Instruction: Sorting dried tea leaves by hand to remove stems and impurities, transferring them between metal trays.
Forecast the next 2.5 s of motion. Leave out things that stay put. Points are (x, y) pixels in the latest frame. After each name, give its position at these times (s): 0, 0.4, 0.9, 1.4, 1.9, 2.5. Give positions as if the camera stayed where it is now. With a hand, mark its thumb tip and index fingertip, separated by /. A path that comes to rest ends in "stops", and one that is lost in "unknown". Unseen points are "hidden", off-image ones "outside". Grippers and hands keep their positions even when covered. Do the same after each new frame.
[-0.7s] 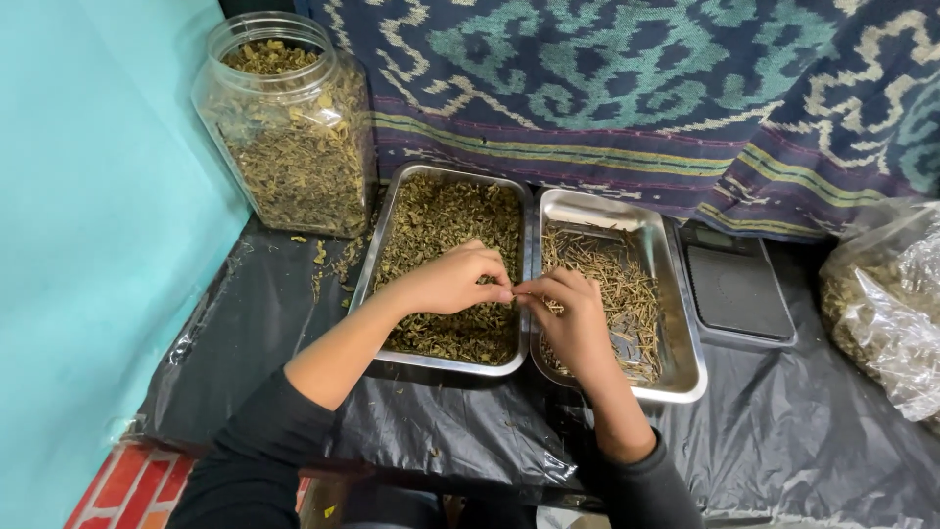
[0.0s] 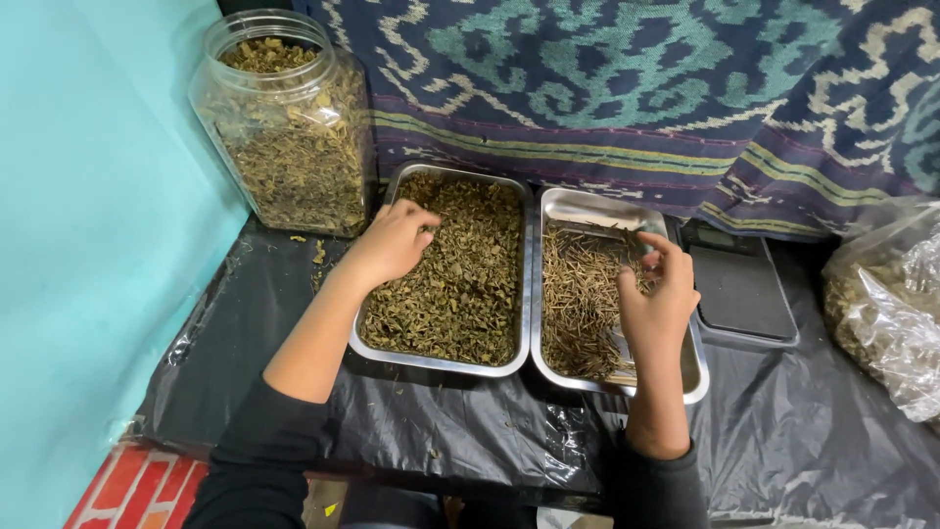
left hand: (430, 237)/(438, 225) (439, 260)/(449, 249) (459, 278)/(477, 271) (435, 242)/(449, 239) (431, 278)/(446, 281) (483, 265)/(482, 265)
right hand: (625, 275)/(641, 242) (603, 274)/(613, 246) (593, 273)/(598, 250) (593, 273)/(598, 250) (586, 276)/(585, 256) (580, 275)/(580, 257)

